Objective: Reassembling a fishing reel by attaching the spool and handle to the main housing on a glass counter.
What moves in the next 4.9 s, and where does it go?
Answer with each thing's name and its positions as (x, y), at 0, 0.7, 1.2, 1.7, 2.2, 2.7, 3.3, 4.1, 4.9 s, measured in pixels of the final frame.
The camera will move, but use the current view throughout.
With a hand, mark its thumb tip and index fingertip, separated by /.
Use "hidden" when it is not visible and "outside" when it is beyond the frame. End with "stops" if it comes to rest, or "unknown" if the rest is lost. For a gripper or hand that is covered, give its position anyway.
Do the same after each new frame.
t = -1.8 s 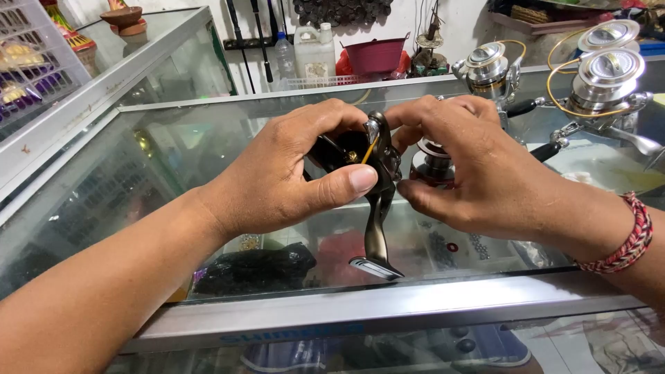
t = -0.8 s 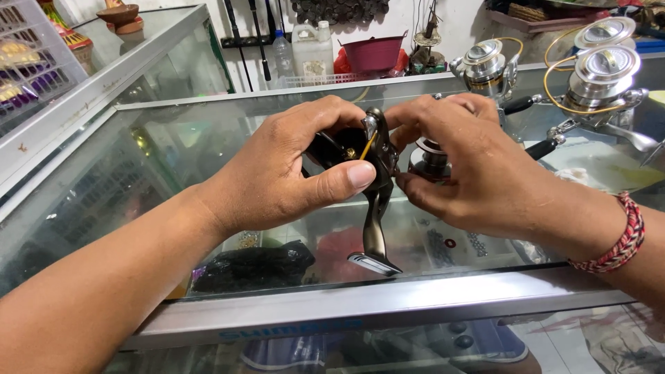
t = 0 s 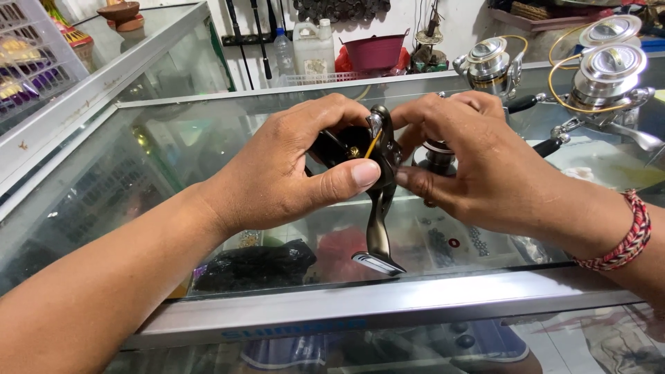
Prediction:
dark reel body with gold bail: (371, 159) (370, 159) (371, 159) (363, 145) (366, 148) (350, 152) (362, 155) (346, 150) (258, 163)
reel crank handle: hidden hidden hidden hidden hidden (284, 169) (309, 180) (287, 190) (205, 206)
left hand: (370, 168)/(376, 143) (372, 169)/(375, 142) (371, 169)/(376, 143) (372, 159)/(364, 136) (360, 149)/(363, 123) (253, 131)/(272, 133) (322, 203)/(316, 150) (269, 207)/(257, 211) (218, 228)/(206, 205)
right hand: (397, 182)/(382, 133) (396, 183)/(383, 135) (400, 183)/(383, 137) (421, 226)/(421, 215) (413, 263)/(387, 211) (381, 260)/(372, 234) (383, 248)/(379, 240) (378, 246)/(366, 228) (275, 230)/(291, 231)

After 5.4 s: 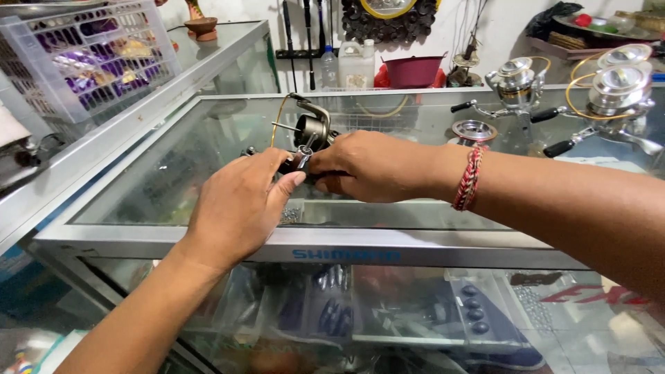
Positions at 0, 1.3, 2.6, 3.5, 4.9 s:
reel crank handle: (289, 163) (292, 169) (397, 185) (432, 197) (423, 202)
crumpled white tissue: hidden hidden (592, 184) (519, 205) (506, 212)
left hand: (298, 179)/(288, 162) (305, 181)/(297, 170) (399, 204)/(396, 195) (432, 190)/(427, 227) (409, 208)/(400, 210)
right hand: (318, 186)/(319, 184) (428, 159)/(393, 114) (577, 187)/(552, 173) (471, 206)/(472, 188) (467, 222)/(467, 212)

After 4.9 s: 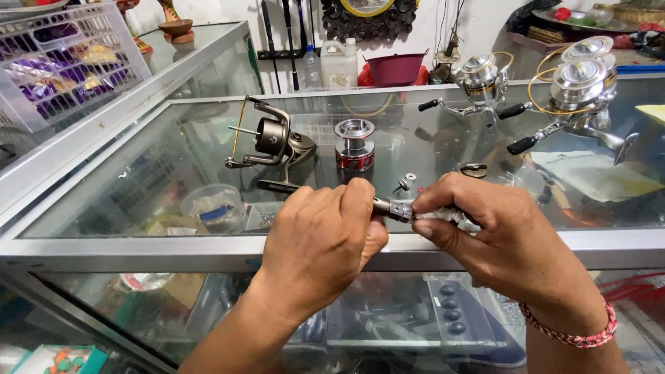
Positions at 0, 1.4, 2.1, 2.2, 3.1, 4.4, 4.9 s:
reel crank handle: (379, 206) (378, 212) (383, 225) (385, 226) (371, 206) (398, 242) (392, 219)
crumpled white tissue: (449, 216) (460, 229) hidden hidden (427, 211) (495, 237) (489, 196)
left hand: (365, 212)/(353, 215) (350, 211)/(369, 199) (364, 210)/(364, 220) (366, 206)/(365, 220) (349, 207)/(359, 208) (392, 247)/(412, 214) (411, 221)/(422, 189)
right hand: (420, 225)/(421, 215) (421, 239)/(419, 231) (404, 216)/(393, 212) (406, 217)/(393, 215) (399, 228)/(397, 195) (451, 235)/(439, 218) (486, 211)/(507, 202)

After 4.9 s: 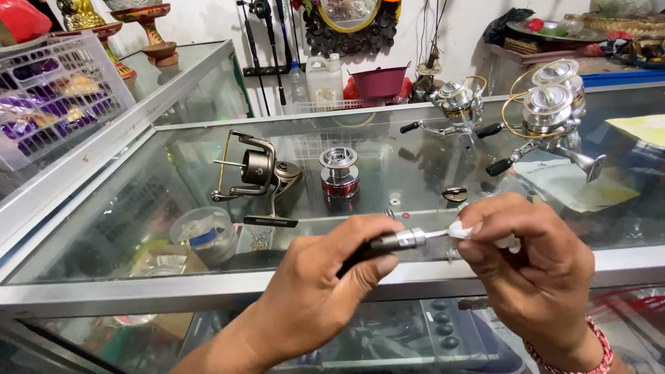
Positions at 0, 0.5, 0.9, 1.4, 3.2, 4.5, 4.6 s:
reel crank handle: (380, 244) (367, 222) (348, 214) (341, 234) (332, 236) (332, 236) (327, 234)
crumpled white tissue: (468, 231) (480, 210) (543, 205) hidden (523, 196) (483, 206) (483, 206)
left hand: (393, 263)/(403, 230) (370, 239)/(381, 219) (348, 231)/(357, 202) (337, 250)/(356, 226) unknown
right hand: (466, 245)/(484, 237) (491, 218)/(494, 209) (527, 210)/(515, 198) (464, 251)/(438, 239) (545, 210)/(541, 191) (353, 255)/(335, 227) (337, 251)/(326, 238)

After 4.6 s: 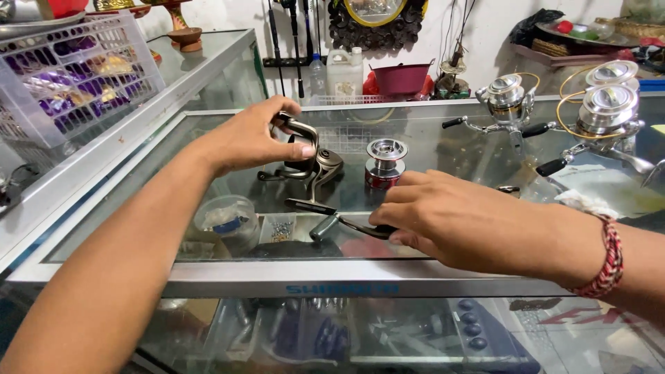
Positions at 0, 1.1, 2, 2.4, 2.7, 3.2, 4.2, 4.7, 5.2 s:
dark reel body with gold bail: (309, 157) (302, 161) (305, 165) (304, 169) (308, 174) (310, 180) (307, 181) (321, 192) (328, 197)
reel crank handle: (366, 229) (425, 166) stops
small handle screw cap: (440, 210) (440, 210) (440, 210) (440, 210) (440, 210) (441, 208) (447, 187) (455, 190) (455, 190)
small silver washer: (445, 197) (445, 197) (445, 197) (444, 194) (438, 195) (429, 195) stops
dark round drag knob: (508, 189) (508, 189) hidden hidden hidden hidden hidden (506, 191) (482, 198)
left hand: (313, 152)/(301, 121) (308, 137)/(300, 130) (309, 157)/(320, 148) (306, 163)/(323, 148) (301, 178)/(332, 150) (300, 193)/(337, 158) (296, 195)/(331, 171) (307, 213)/(341, 179) (279, 218)/(328, 170)
right hand: (393, 246)/(381, 232) (418, 160)/(415, 149) (474, 194)/(443, 180) (457, 210)/(438, 191) (432, 193)/(423, 193) (443, 219)/(427, 209) (452, 196)/(432, 188) (519, 202)/(491, 186) (551, 207)/(530, 167)

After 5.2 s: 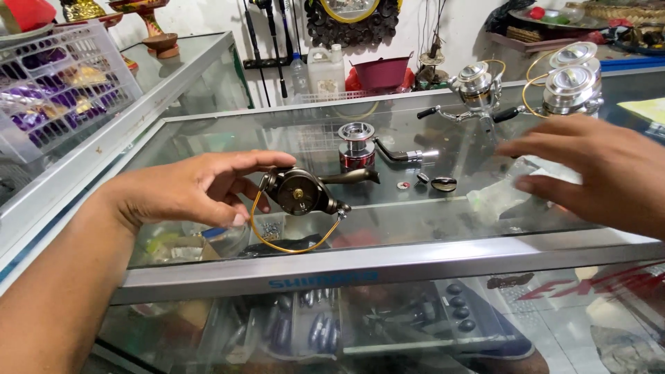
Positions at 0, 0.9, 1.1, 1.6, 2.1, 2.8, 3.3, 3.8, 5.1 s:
dark reel body with gold bail: (299, 193) (328, 209) (357, 228) (376, 231) (375, 230) (375, 234) stops
crumpled white tissue: hidden (564, 191) (579, 190) (560, 210) (522, 251) (425, 243) (412, 255) (468, 279) hidden
left hand: (249, 216)/(299, 167) (325, 235)/(343, 196) (343, 246)/(359, 199) (356, 252)/(374, 202) (344, 264)/(369, 202) (344, 267)/(372, 205) (375, 254)/(372, 206) (353, 260)/(368, 207) (364, 253)/(369, 209)
right hand: (516, 188)/(495, 151) (556, 197)/(542, 181) (553, 192)/(539, 187) (416, 254)/(396, 240) (482, 241)/(472, 244) (415, 252)/(422, 230) (407, 268)/(420, 219) (449, 292)/(470, 249) (439, 297)/(396, 251)

